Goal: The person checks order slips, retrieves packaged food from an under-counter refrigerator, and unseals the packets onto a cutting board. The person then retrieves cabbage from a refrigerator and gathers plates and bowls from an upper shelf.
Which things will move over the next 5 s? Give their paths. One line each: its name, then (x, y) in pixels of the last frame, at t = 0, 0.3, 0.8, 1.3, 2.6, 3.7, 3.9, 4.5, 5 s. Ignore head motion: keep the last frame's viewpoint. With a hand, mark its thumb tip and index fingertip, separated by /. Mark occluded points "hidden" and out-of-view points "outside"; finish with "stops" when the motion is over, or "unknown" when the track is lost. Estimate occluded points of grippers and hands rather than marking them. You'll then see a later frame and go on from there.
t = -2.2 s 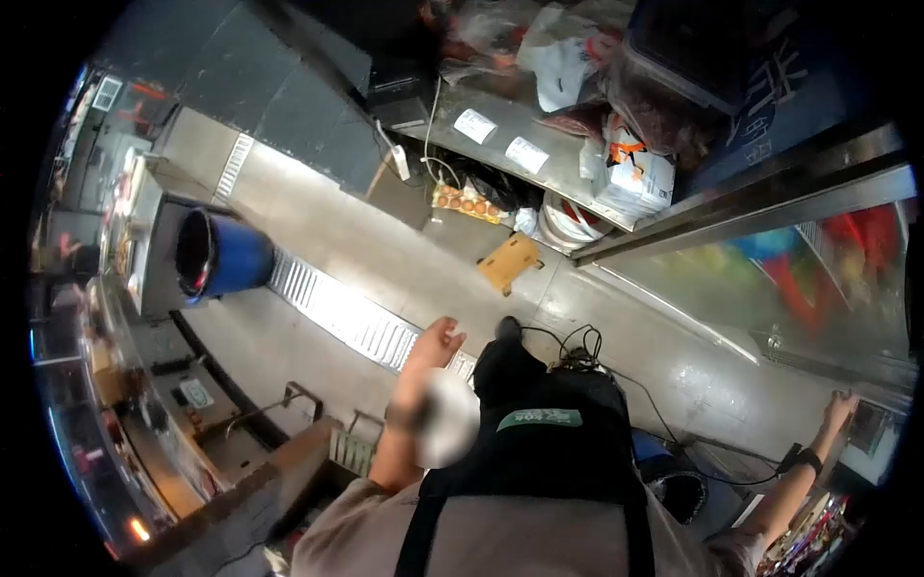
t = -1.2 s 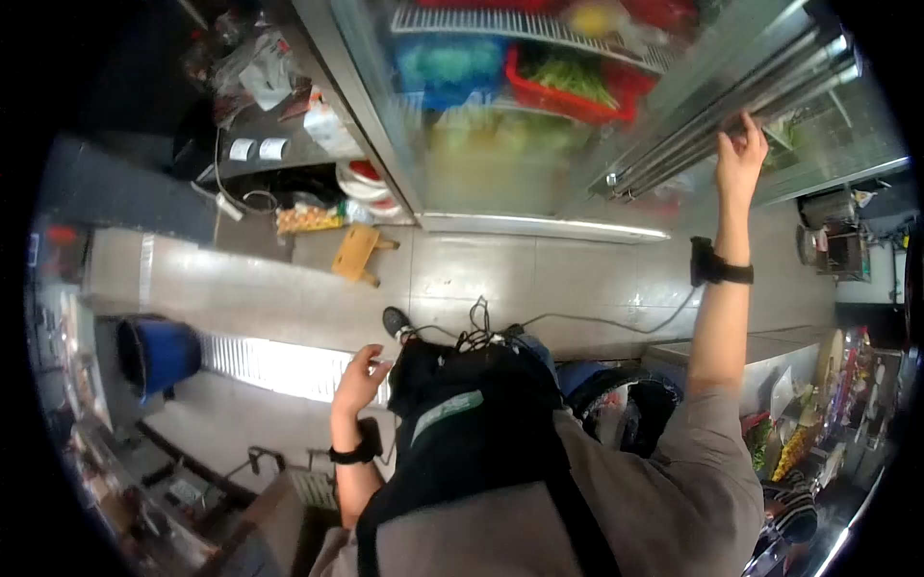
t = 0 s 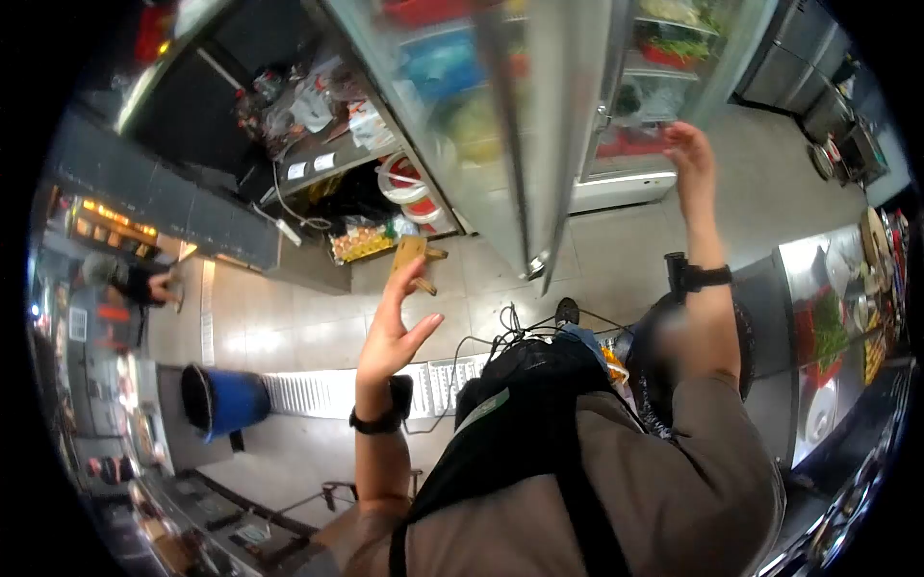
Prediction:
glass refrigerator door: (498, 130) (303, 171) (283, 212) (316, 259) (377, 226) (289, 176) (295, 164) (477, 66) (465, 73)
green cabbage piece: hidden (506, 113) (506, 113) (507, 110) (432, 270) (268, 316) (277, 320) (389, 337) (358, 330)
pale yellow cabbage piece: hidden (463, 122) (463, 122) (463, 122) (465, 122) (626, 226) (644, 260) (545, 325) (467, 291)
left hand: (439, 318)/(421, 267) (348, 309)/(312, 275) (244, 289)/(244, 275) (265, 307)/(261, 313) (428, 267)/(432, 270) (235, 326)/(245, 293) (248, 329)/(260, 293) (368, 325)/(390, 284) (340, 322)/(346, 306)
right hand: (673, 151)/(674, 126) (619, 173)/(619, 154) (537, 152)/(535, 139) (499, 118)/(512, 106) (456, 123)/(463, 108) (642, 197)/(615, 194) (664, 234)/(636, 227) (541, 287)/(518, 286) (458, 259)/(445, 264)

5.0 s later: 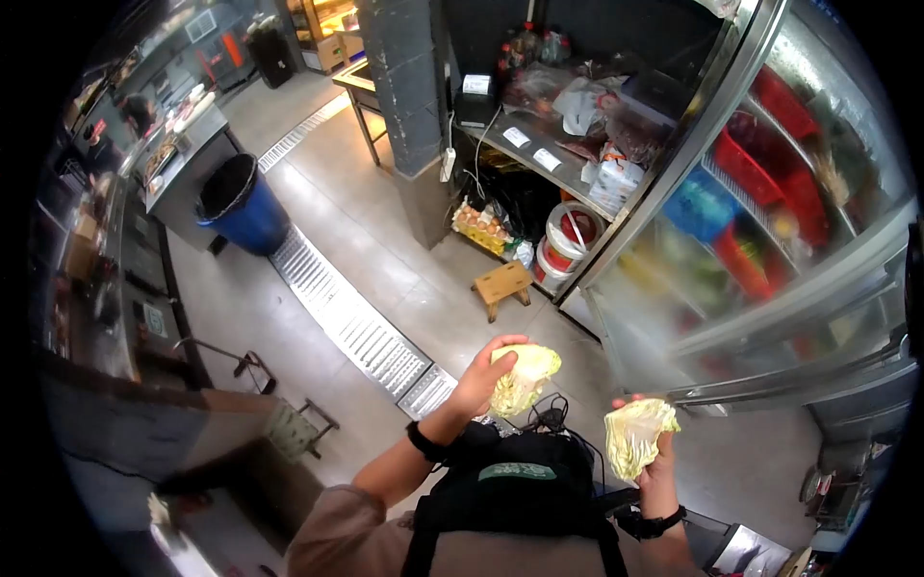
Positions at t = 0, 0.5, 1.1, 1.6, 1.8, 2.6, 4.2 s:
green cabbage piece: (524, 376) (597, 253) (602, 205) (582, 228) (576, 256) (552, 257) (717, 424)
pale yellow cabbage piece: (637, 436) (637, 316) (648, 229) (603, 246) (590, 276) (552, 265) (715, 465)
white order slip: (476, 84) (476, 84) (476, 84) (481, 84) (512, 83) (573, 154) hidden
left hand: (516, 356)/(525, 341) (611, 266)/(601, 220) (525, 96)/(521, 81) (474, 83)/(472, 70) (507, 79)/(512, 66) (557, 156)/(565, 150) (698, 316)/(705, 315)
right hand: (666, 421)/(634, 399) (586, 307)/(619, 271) (643, 200)/(630, 188) (602, 210)/(598, 202) (592, 231)/(590, 235) (568, 232)/(576, 227) (714, 415)/(740, 430)

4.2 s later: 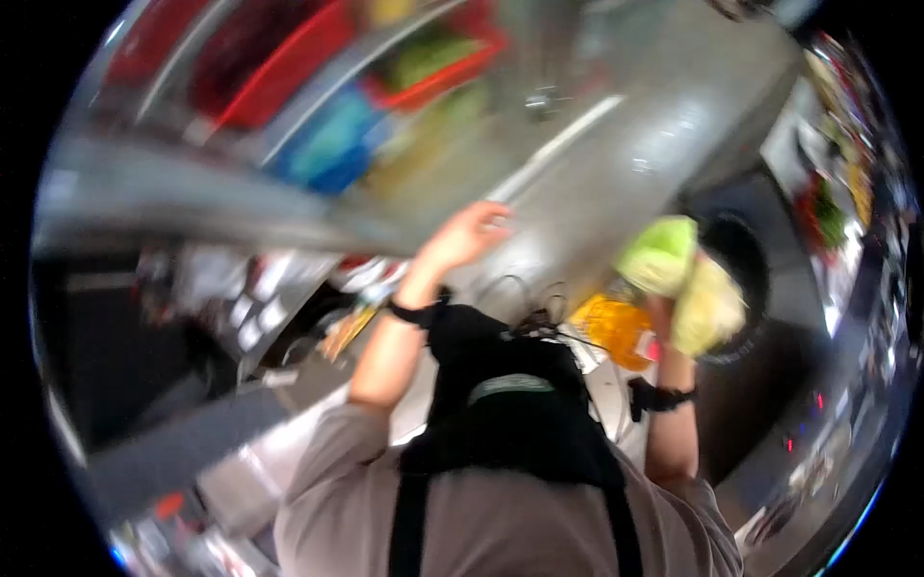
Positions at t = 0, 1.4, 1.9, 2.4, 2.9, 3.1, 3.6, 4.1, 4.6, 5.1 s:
green cabbage piece: (660, 255) (787, 50) (814, 83) (826, 102) (827, 102) (827, 102) hidden hidden hidden hidden
pale yellow cabbage piece: (707, 306) (797, 67) (820, 88) (819, 92) (820, 93) (820, 93) hidden hidden hidden hidden
steel refrigerator door: hidden hidden hidden hidden hidden hidden (812, 24) (807, 29) (804, 11) (799, 8)
left hand: (496, 233)/(498, 212) (774, 18)/(772, 21) (779, 5)/(779, 8) outside outside outside outside (785, 3)/(784, 5) (796, 15)/(796, 13) (790, 9)/(793, 9)
right hand: (648, 289)/(692, 255) (813, 73)/(803, 56) (830, 89)/(827, 87) (818, 86)/(830, 90) (789, 56)/(787, 56) (785, 41)/(783, 43) (803, 26)/(806, 31) (809, 42)/(810, 46) (793, 24)/(795, 27) (803, 44)/(804, 48)

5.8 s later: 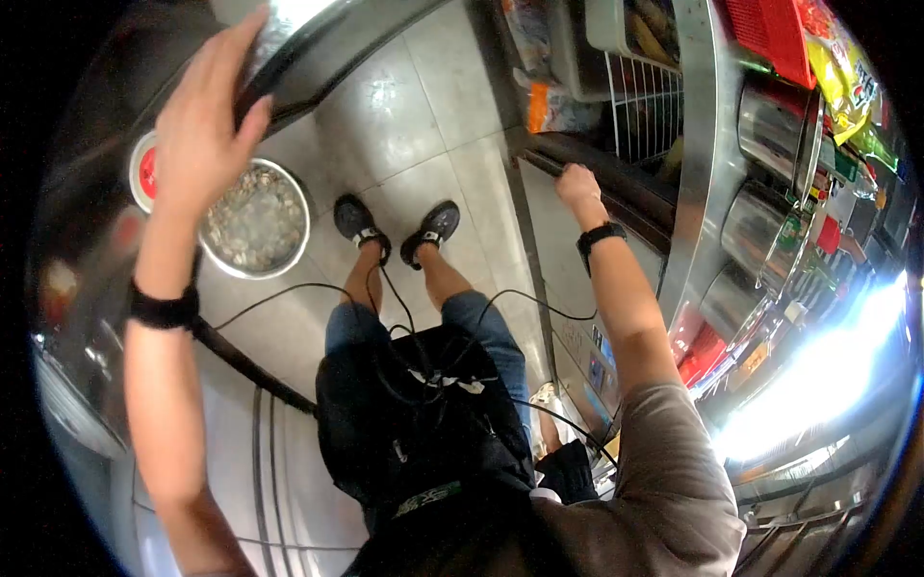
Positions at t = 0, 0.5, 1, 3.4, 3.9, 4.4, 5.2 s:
steel refrigerator door: (325, 50) (324, 7) outside hidden hidden hidden outside
left hand: (259, 89)/(271, 5) (201, 29)/outside (230, 7)/outside unknown
right hand: (561, 181)/(568, 178) (566, 128)/(571, 134) (597, 120)/(598, 128) unknown

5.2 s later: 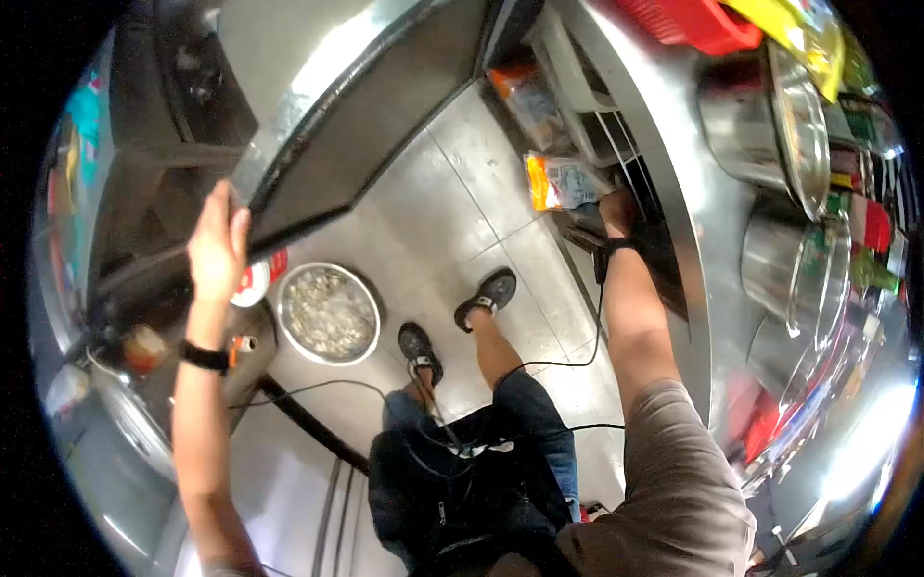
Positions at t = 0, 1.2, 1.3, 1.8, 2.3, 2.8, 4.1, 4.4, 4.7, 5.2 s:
steel refrigerator door: (361, 123) (668, 365) (668, 365) (668, 365) (668, 365) hidden hidden hidden hidden hidden
clear food packet with yellow label: hidden outside outside (645, 571) (646, 564) (704, 563) (716, 491) stops
cleaver with wooden handle: hidden hidden hidden hidden (738, 531) (738, 531) (728, 531) (726, 530) (727, 524) (738, 499)
left hand: (241, 209)/(226, 182) (596, 473)/(606, 444) (624, 539)/(633, 512) (656, 559)/(667, 547) (671, 556)/(665, 552) outside/(720, 571) (700, 502)/(726, 488) (701, 503)/(726, 487) (703, 504)/(726, 487) (708, 506)/(726, 496)
right hand: (609, 195)/(608, 204) outside outside outside (610, 575)/(607, 576) (676, 559)/(680, 555) (704, 550)/(719, 541) (705, 548)/(720, 538) (712, 544)/(726, 530) (712, 525)/(725, 515)

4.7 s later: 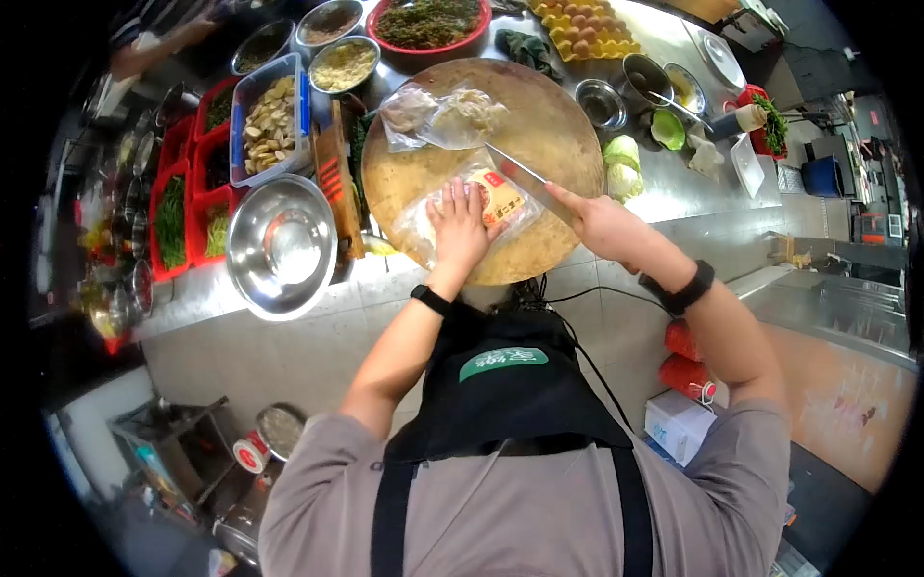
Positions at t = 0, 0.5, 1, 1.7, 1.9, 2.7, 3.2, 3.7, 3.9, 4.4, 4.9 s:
clear food packet with yellow label: (476, 211) (467, 211) (473, 207) (494, 207) (492, 206) (487, 207) (490, 220) (467, 188) (473, 169) (519, 115) (669, 114)
cleaver with wooden handle: (531, 185) (571, 122) (552, 126) stops
left hand: (505, 223)/(473, 184) (520, 210)/(508, 172) (532, 199)/(538, 189) (542, 215)/(539, 208) (537, 218)/(536, 212) (505, 196)/(503, 186) (482, 227)/(493, 209) (457, 190)/(456, 185) (443, 117)/(434, 122) (457, 130)/(463, 132) (466, 196)/(466, 181)
right hand: (583, 218)/(554, 182) (607, 184)/(585, 157) (535, 184)/(527, 172) (532, 182)/(515, 178) (537, 190)/(511, 179) (524, 144)/(531, 149) (506, 154)/(511, 150) (546, 169)/(519, 147) (563, 205)/(534, 170) (561, 45)/(560, 46) (752, 125)/(748, 117)

